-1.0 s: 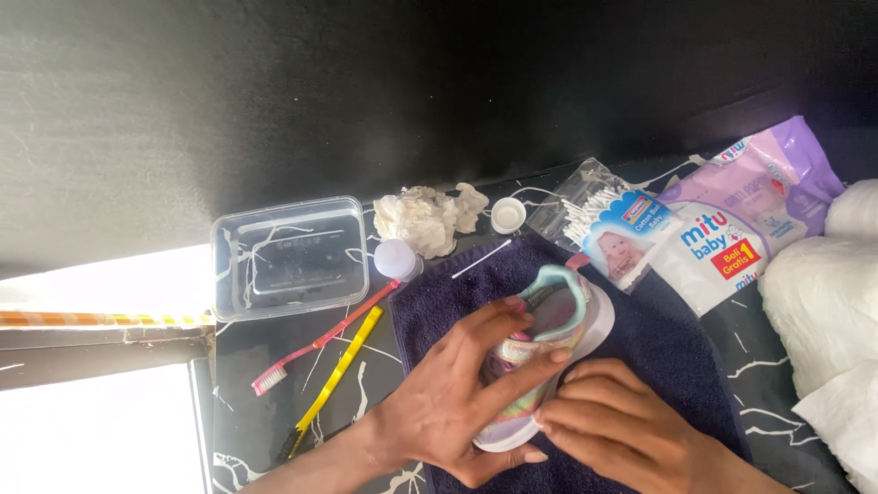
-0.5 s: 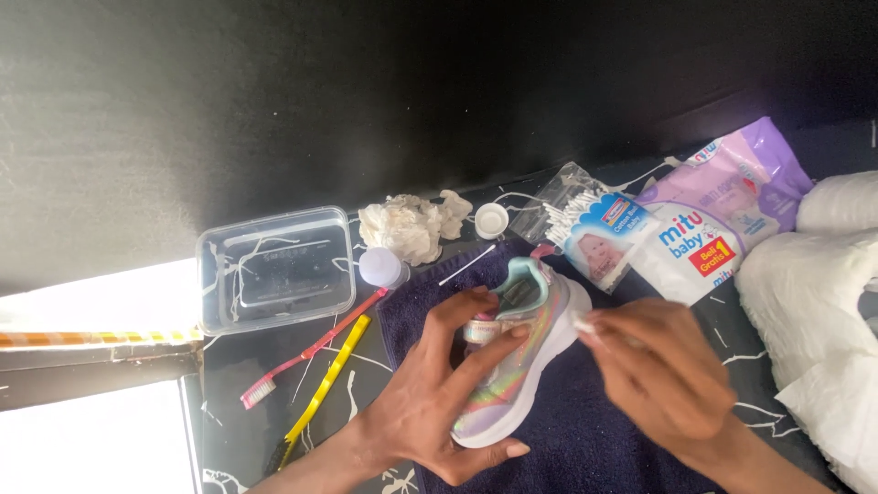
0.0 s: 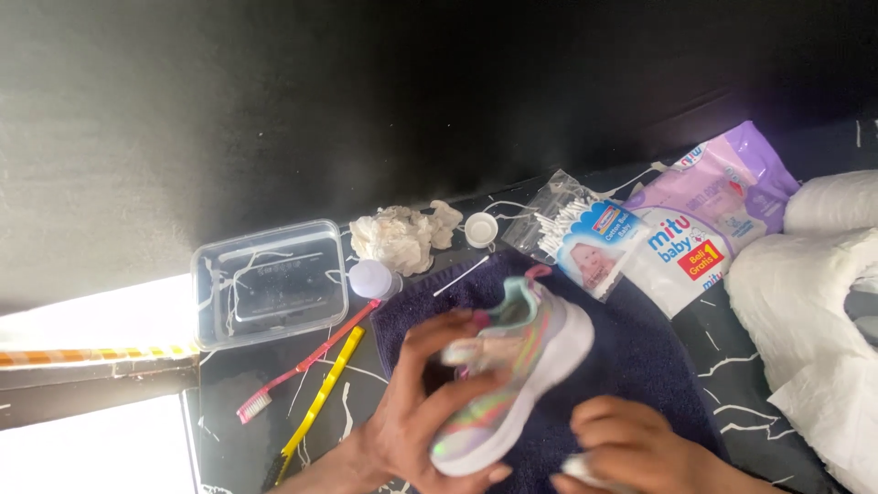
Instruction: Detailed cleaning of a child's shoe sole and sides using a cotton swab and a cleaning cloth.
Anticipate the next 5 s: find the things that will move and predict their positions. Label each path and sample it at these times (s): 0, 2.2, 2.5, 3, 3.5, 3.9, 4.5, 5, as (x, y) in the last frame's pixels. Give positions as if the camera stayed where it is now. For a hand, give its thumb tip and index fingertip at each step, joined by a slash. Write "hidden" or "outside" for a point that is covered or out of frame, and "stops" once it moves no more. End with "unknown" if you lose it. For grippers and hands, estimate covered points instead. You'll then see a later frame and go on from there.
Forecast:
child's pastel rainbow sneaker: (516, 370) (538, 372) (538, 372) (590, 384) (552, 447) (516, 393) (507, 390) (514, 384)
small crumpled white wipe: (582, 471) hidden (668, 429) (723, 385) (664, 445) (616, 382) (619, 404) (613, 381)
left hand: (502, 474)/(503, 376) outside (585, 467)/(592, 356) (602, 448)/(559, 403) (502, 458)/(507, 430) (566, 439)/(520, 419) (568, 439)/(589, 446) (557, 420)/(593, 412)
right hand: (556, 479)/(597, 466) (612, 425)/(591, 383) (641, 441)/(625, 379) (685, 368)/(699, 382) (680, 456)/(654, 443) (604, 381)/(603, 392) (623, 414)/(590, 385) (602, 376)/(588, 354)

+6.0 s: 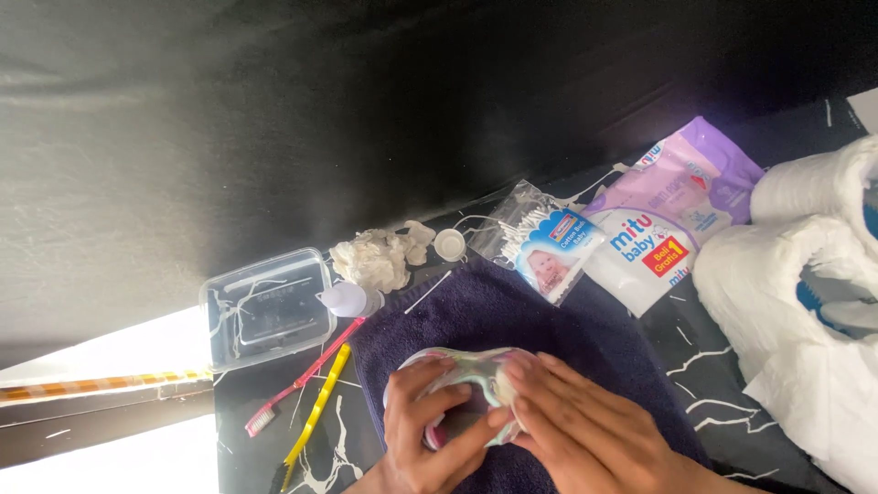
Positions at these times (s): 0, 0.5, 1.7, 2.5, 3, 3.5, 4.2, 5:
child's pastel rainbow sneaker: (469, 392) (471, 414) (472, 422) (471, 417) (458, 407) (465, 406) (478, 415) (481, 408)
small crumpled white wipe: (508, 384) hidden (524, 461) (509, 419) (536, 458) (593, 472) (547, 425) (515, 450)
left hand: (486, 423)/(500, 413) (474, 475)/(463, 446) (475, 465)/(478, 481) (482, 468)/(488, 455) (507, 456)/(495, 463) (501, 452)/(453, 411) (503, 463)/(492, 390) (499, 435)/(487, 382)
right hand: (505, 433)/(511, 397) (559, 481)/(601, 478) outside/(523, 470) (521, 463)/(505, 416) (557, 446)/(535, 442) (567, 443)/(558, 415) (578, 459)/(545, 454) (503, 454)/(508, 447)

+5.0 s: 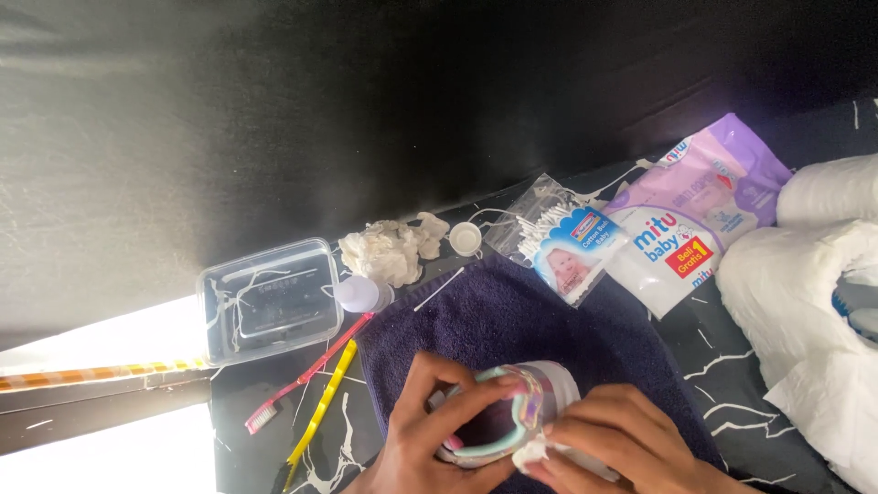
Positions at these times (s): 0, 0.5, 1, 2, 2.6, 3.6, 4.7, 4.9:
child's pastel rainbow sneaker: (508, 409) (500, 404) (502, 403) (525, 441) (512, 410) (495, 413) (499, 376) (510, 402)
small crumpled white wipe: (540, 453) (547, 421) (523, 443) (594, 343) (625, 378) (560, 401) hidden hidden
left hand: (524, 437)/(515, 383) (520, 432)/(499, 367) (516, 428)/(503, 369) (592, 480)/(534, 460) (553, 465)/outside (531, 449)/(577, 466) (510, 457)/(472, 355) (510, 453)/(471, 369)
right hand: (526, 456)/(536, 450) (544, 449)/(534, 435) (540, 478)/(532, 454) (577, 329)/(581, 318) (606, 370)/(592, 352) (588, 409)/(563, 408) (550, 412)/(555, 405) (585, 406)/(587, 377)

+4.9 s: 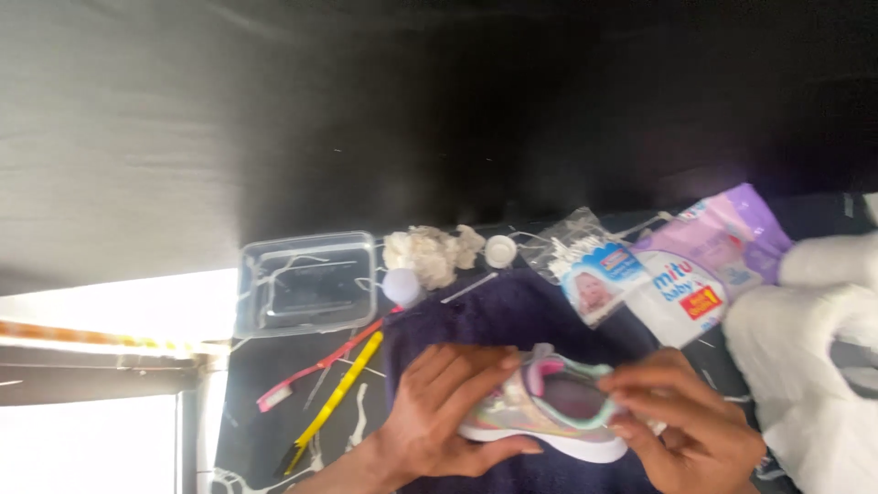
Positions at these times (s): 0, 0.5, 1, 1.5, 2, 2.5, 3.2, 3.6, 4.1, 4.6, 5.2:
child's pastel rainbow sneaker: (543, 403) (545, 394) (545, 392) (546, 394) (546, 390) (523, 388) (518, 384) (532, 393) (534, 404) (574, 414) (543, 405)
small crumpled white wipe: hidden (651, 396) (629, 393) (636, 380) (642, 401) (648, 423) (662, 411) (648, 396) (650, 390) (679, 416) (636, 393)
left hand: (543, 449)/(515, 366) (540, 464)/(520, 376) (513, 419)/(535, 402) (497, 401)/(532, 428) (511, 410)/(539, 428) (468, 478)/(482, 466) (498, 463)/(505, 466) (476, 457)/(465, 426) (472, 467)/(436, 437) (509, 456)/(511, 428) (553, 486)/(540, 390)
right hand: (610, 418)/(615, 391) (594, 458)/(599, 386) (582, 421)/(585, 383) (588, 409)/(590, 364) (578, 420)/(587, 367) (563, 410)/(596, 395) (597, 398)/(605, 385) (615, 410)/(606, 383) (563, 439)/(649, 335) (592, 437)/(642, 317) (639, 402)/(636, 332)

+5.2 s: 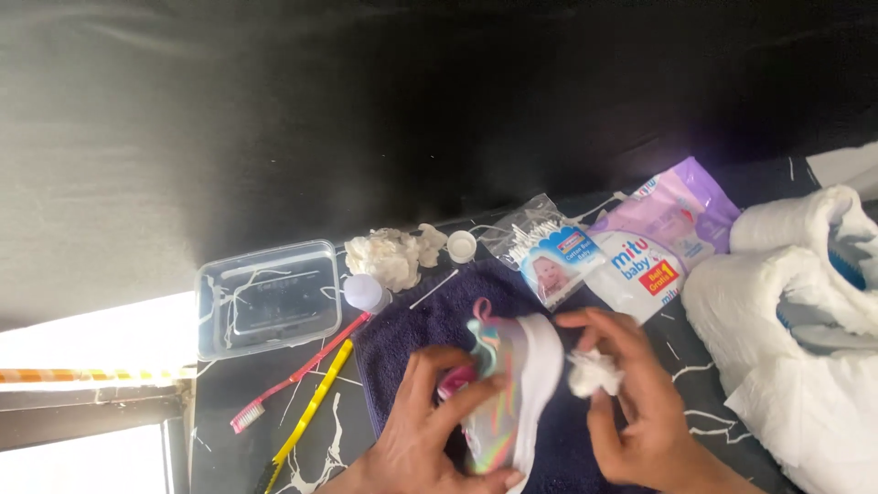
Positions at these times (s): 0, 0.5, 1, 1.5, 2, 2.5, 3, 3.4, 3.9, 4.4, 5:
child's pastel rainbow sneaker: (505, 395) (486, 389) (490, 381) (499, 380) (504, 377) (496, 382) (491, 381) (504, 384) (473, 370) (468, 361) (482, 362)
small crumpled white wipe: (593, 373) (536, 365) (514, 386) (518, 416) (521, 444) (524, 471) (556, 433) (580, 404) (573, 420) (541, 456) (550, 439)
left hand: (519, 474)/(501, 380) (504, 488)/(492, 355) (500, 480)/(499, 361) (493, 466)/(511, 378) (474, 478)/(521, 404) (491, 478)/(514, 393) (483, 483)/(506, 386) (460, 472)/(505, 389) (501, 492)/(508, 388) (486, 481)/(487, 345) (498, 467)/(498, 351)
right hand: (598, 381)/(587, 314) (555, 410)/(556, 347) (528, 391)/(530, 376) (549, 454)/(560, 456) (577, 456)/(569, 443) (534, 492)/(522, 465) (588, 454)/(569, 432) (534, 457)/(556, 334) (541, 422)/(535, 395) (502, 434)/(501, 427) (522, 442)/(496, 431)

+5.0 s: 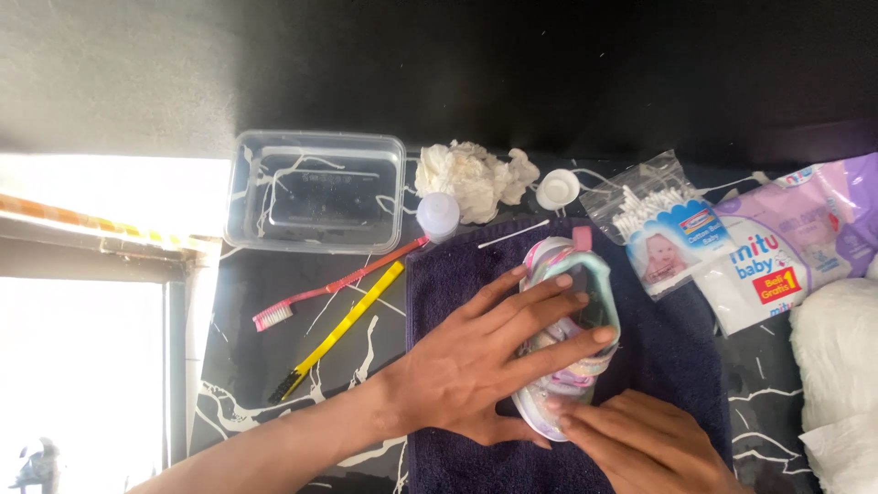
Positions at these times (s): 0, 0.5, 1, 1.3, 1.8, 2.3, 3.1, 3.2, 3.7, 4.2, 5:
child's pastel rainbow sneaker: (565, 338) (567, 350) (585, 408) (597, 376) (587, 357) (572, 336) (576, 339) (578, 340) (576, 340) (587, 338) (583, 336)
small crumpled white wipe: (619, 438) (625, 425) (693, 423) (750, 367) (671, 383) (582, 363) (538, 391) (530, 396) (633, 368) (791, 411) (725, 374)
left hand: (548, 448)/(606, 337) (577, 468)/(603, 389) outside/(577, 402) (601, 430)/(579, 344) (573, 383)/(539, 307) (556, 353)/(524, 341) (550, 350)/(522, 357) (552, 353)/(525, 358) (551, 348)/(521, 355) stops
right hand: (587, 433)/(561, 415) (539, 451)/(592, 358) (628, 415)/(597, 357) (729, 373)/(727, 314) (692, 406)/(651, 355) (587, 369)/(590, 359) (570, 397)/(552, 380) (551, 403)/(536, 389) (635, 353)/(624, 356) (758, 367)/(795, 415) (706, 376)/(751, 379)

